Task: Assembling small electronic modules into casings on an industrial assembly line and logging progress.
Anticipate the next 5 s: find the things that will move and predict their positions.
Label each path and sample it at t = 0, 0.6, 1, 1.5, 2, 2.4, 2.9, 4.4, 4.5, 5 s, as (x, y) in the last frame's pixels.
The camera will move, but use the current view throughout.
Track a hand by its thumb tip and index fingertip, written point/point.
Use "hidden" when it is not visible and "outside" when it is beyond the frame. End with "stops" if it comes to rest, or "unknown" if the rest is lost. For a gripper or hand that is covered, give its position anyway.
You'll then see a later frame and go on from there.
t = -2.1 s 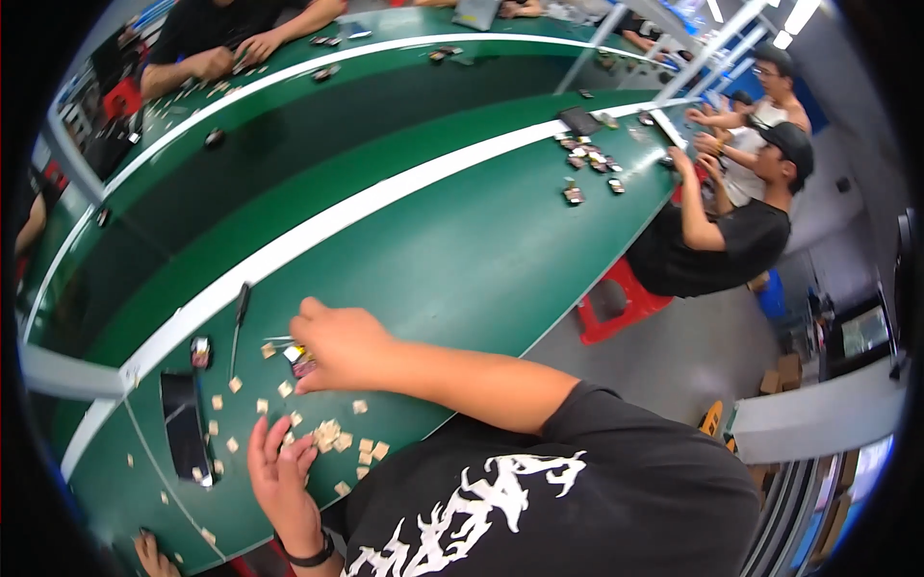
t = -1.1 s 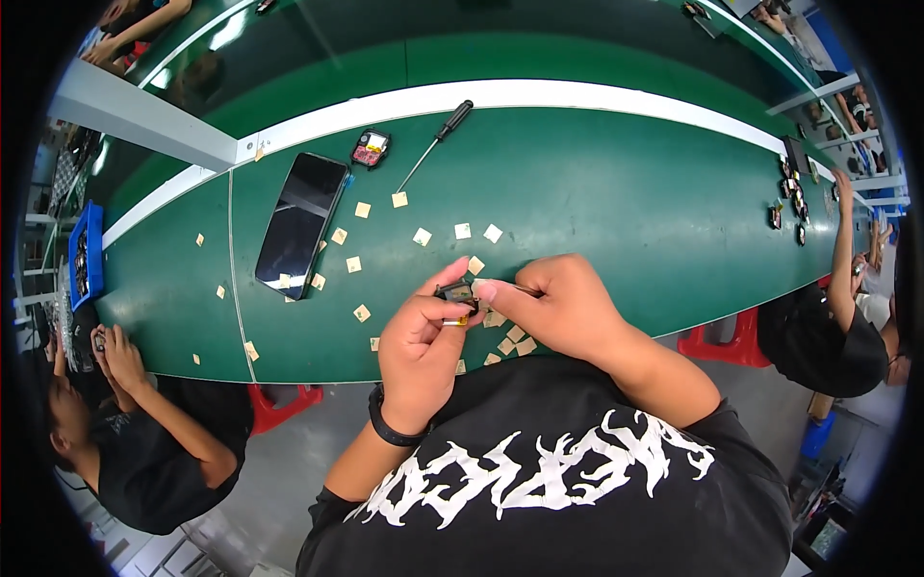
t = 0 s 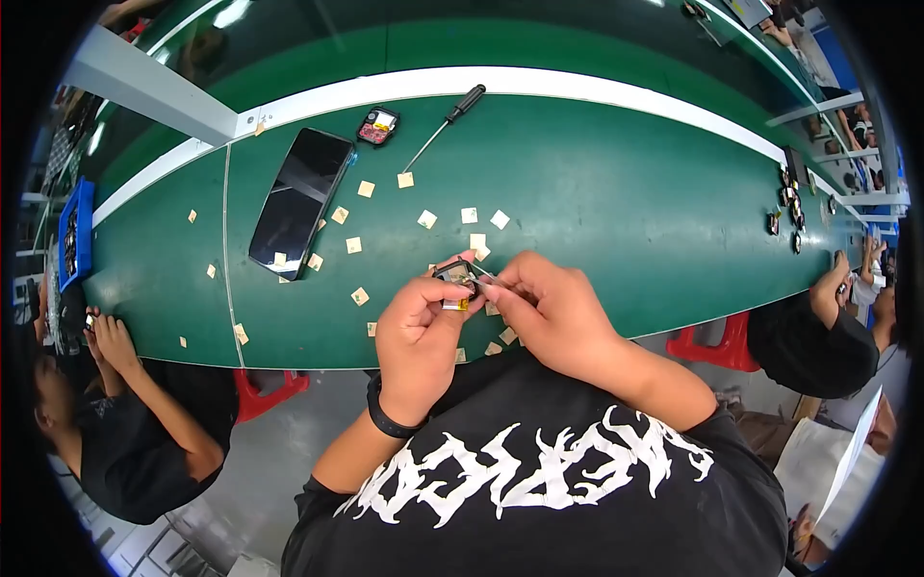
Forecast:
small black electronic module: (456, 281) (463, 284) (455, 283) (450, 295) (450, 299) (455, 290) (462, 278) (285, 306) (294, 273) (179, 267)
metal tweezers: (485, 274) (489, 285) (514, 282) (491, 278) (489, 282) (518, 286) (500, 274) (441, 254) (436, 258) (414, 276)
left hand: (463, 300)/(468, 294) (463, 305)/(475, 298) (465, 299)/(439, 247) (474, 296)/(467, 256) (475, 301)/(475, 259) (475, 298)/(479, 260) (462, 298)/(460, 255) (365, 313)/(380, 280) (324, 295)/(331, 265) (172, 272)/(161, 278)
right hand: (494, 292)/(505, 296) (499, 296)/(513, 301) (486, 304)/(491, 280) (493, 293)/(492, 278) (490, 301)/(489, 275) (498, 299)/(497, 280) (480, 290)/(479, 282) (439, 289)/(437, 279) (453, 274)/(448, 239) (585, 348)/(604, 310)

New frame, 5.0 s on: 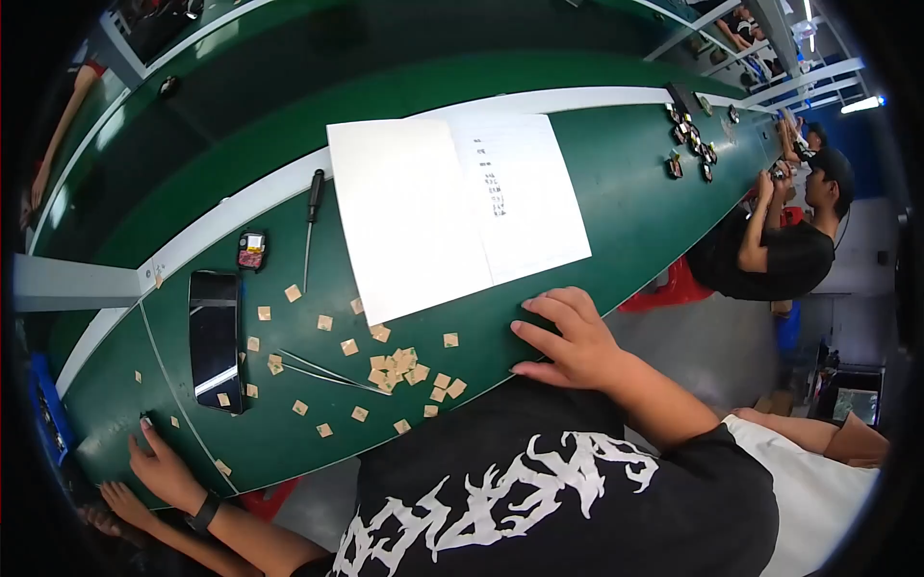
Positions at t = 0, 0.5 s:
small black electronic module: (147, 418) (303, 435)
left hand: (143, 425)/(137, 431) (468, 408)/(487, 375)
right hand: (515, 371)/(516, 334) (641, 292)/(649, 287)

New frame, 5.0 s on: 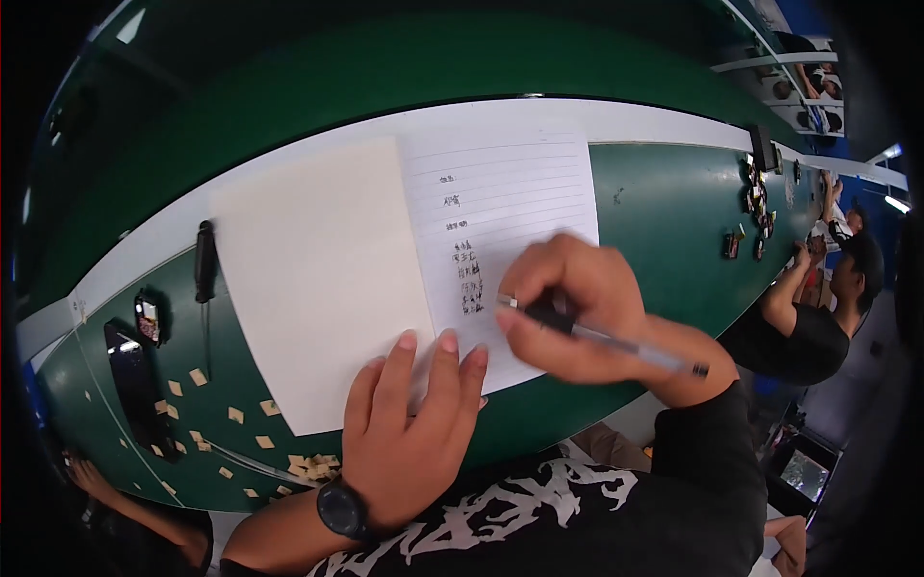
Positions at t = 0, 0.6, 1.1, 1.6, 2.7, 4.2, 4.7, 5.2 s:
clear pen with black grip: (603, 336) (547, 372) (543, 379) (555, 386) (558, 397) (568, 409) stops
left hand: (466, 399)/(466, 361) (469, 409)/(451, 385) (469, 414)/(447, 393) (466, 397)/(460, 384) (459, 403)/(450, 403) (474, 391)/(470, 372) (469, 387)/(467, 372) (469, 412)/(460, 387)
right hand: (500, 318)/(521, 301) (484, 355)/(510, 343) (488, 344)/(510, 345) (495, 353)/(514, 349) (493, 352)/(517, 354) (493, 347)/(521, 350) (490, 343)/(516, 345) (490, 344)/(516, 341)

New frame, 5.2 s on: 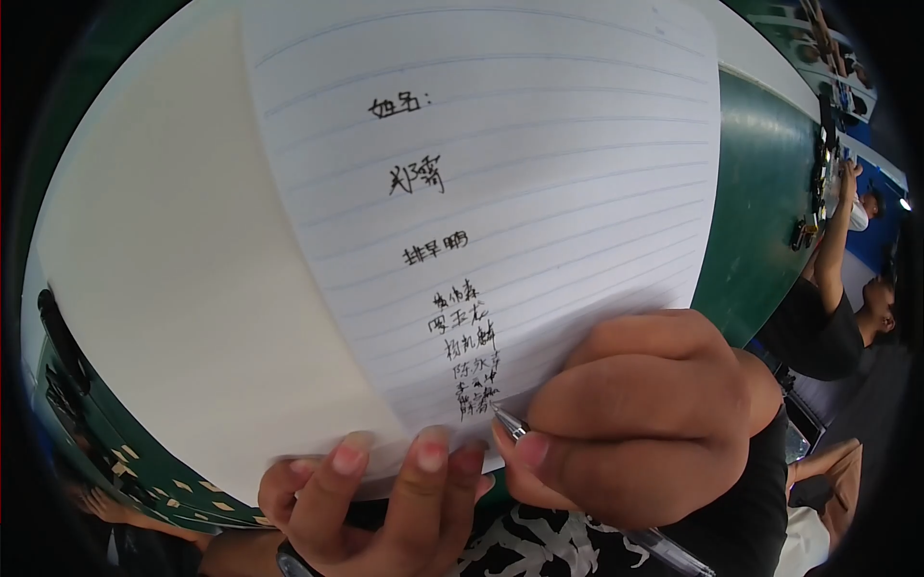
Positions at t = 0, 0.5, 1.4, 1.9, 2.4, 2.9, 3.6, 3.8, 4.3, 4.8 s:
metal tweezers: hidden hidden (233, 538) (233, 538) (233, 538) (233, 538) (166, 530) (230, 528) (212, 533) (208, 541)
open white notebook: (325, 260) (325, 260) (325, 260) (460, 322) (630, 259) (631, 303) stops
clear pen with black grip: (609, 512) (609, 509) (662, 522) (649, 451) (702, 362) (754, 486) hidden hidden hidden hidden
left hand: (464, 474)/(449, 447) (482, 465)/(468, 444) (455, 471)/(445, 439) (519, 479)/(541, 437) (241, 524)/(225, 528) (131, 450)/(77, 440) (181, 511)/(205, 476) (186, 515)/(205, 484) (224, 529)/(238, 511) (231, 544)/(239, 512)
right hand: (497, 423)/(546, 438) (503, 417)/(542, 442) (572, 379)/(571, 426) (674, 298)/(646, 250) (716, 324)/(700, 292) (314, 535)/(289, 535) (230, 538)/(210, 525) (252, 529)/(228, 518) (279, 505)/(269, 501) (313, 425)/(273, 415)

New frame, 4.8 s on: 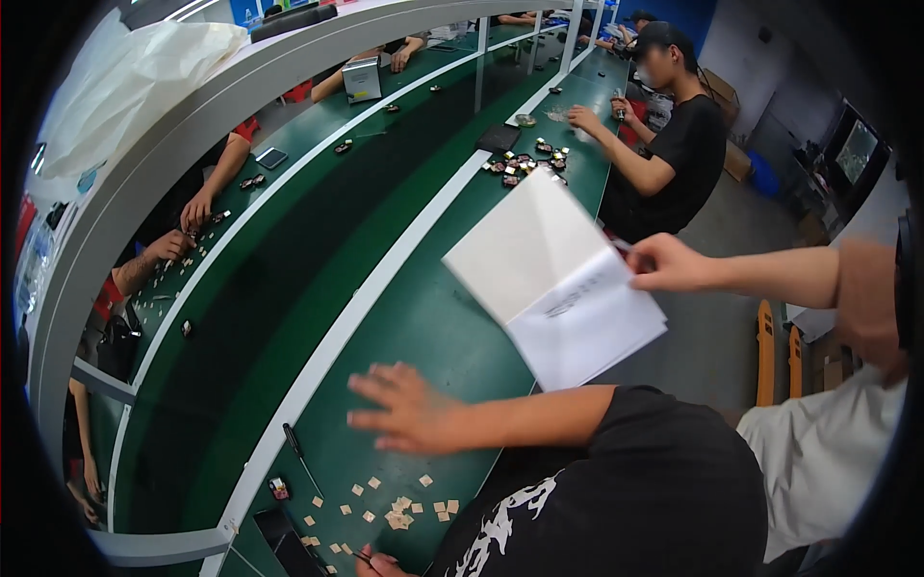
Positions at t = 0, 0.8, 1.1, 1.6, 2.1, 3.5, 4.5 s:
metal tweezers: (361, 557) hidden hidden hidden hidden hidden (489, 461)
pile of electronic modules: (525, 163) (516, 173) (513, 188) (517, 194) (522, 200) (379, 435) (368, 432)
left hand: (377, 558)/(390, 555) (391, 549)/(379, 550) (390, 548)/(380, 549) (389, 542)/(382, 545) (395, 542)/(385, 546) (412, 527)/(399, 522) (495, 468)/(493, 460)
right hand: (385, 439)/(358, 412) (524, 162)/(530, 151) (519, 182)/(517, 172) (513, 166)/(509, 155) (498, 187)/(488, 174) (344, 428)/(327, 403) (518, 449)/(480, 435)

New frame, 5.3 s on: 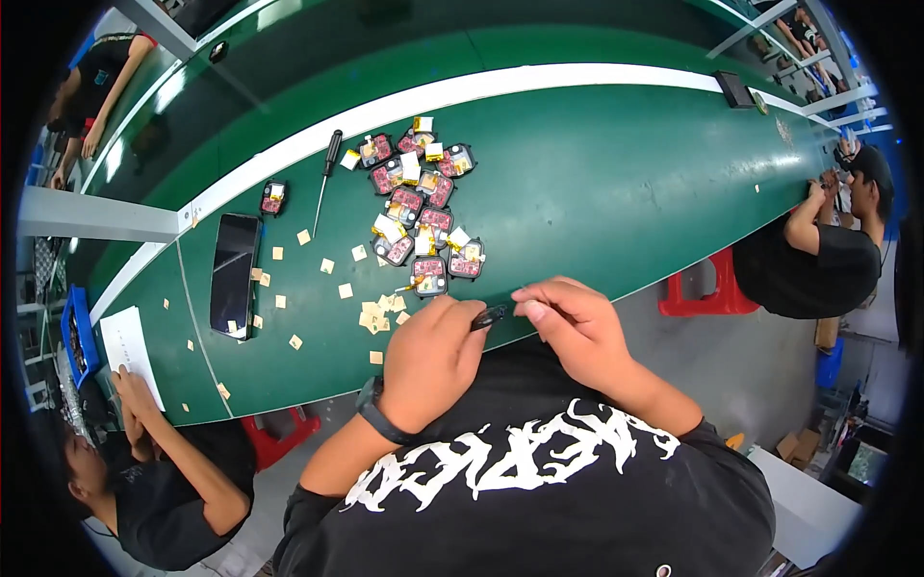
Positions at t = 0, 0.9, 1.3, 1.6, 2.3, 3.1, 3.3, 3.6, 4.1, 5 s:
metal tweezers: (556, 309) (444, 339) (454, 408) (467, 429) (488, 392) (495, 259) (510, 268) (471, 329) (460, 311) (466, 321)
small black electronic module: (489, 316) (401, 329) (394, 365) (387, 388) (341, 367) (212, 374) (192, 374) (169, 373) stops
small black electronic module: (465, 258) (465, 258) (465, 258) (465, 258) (465, 258) (470, 255) (483, 262) (435, 326) stops
left hand: (480, 329)/(478, 308) (400, 327)/(413, 311) (413, 376)/(421, 335) (399, 401)/(421, 350) (369, 374)/(369, 331) (170, 356)/(160, 362) (190, 342)/(169, 340) (445, 351)/(434, 284) (422, 344)/(439, 332) (430, 335)/(423, 302)
right hand: (530, 310)/(518, 296) (437, 354)/(433, 323) (437, 401)/(410, 350) (438, 400)/(410, 373) (460, 356)/(444, 344) (480, 281)/(484, 233) (484, 293)/(495, 242) (456, 358)/(446, 301) (455, 330)/(471, 339) (458, 336)/(481, 344)

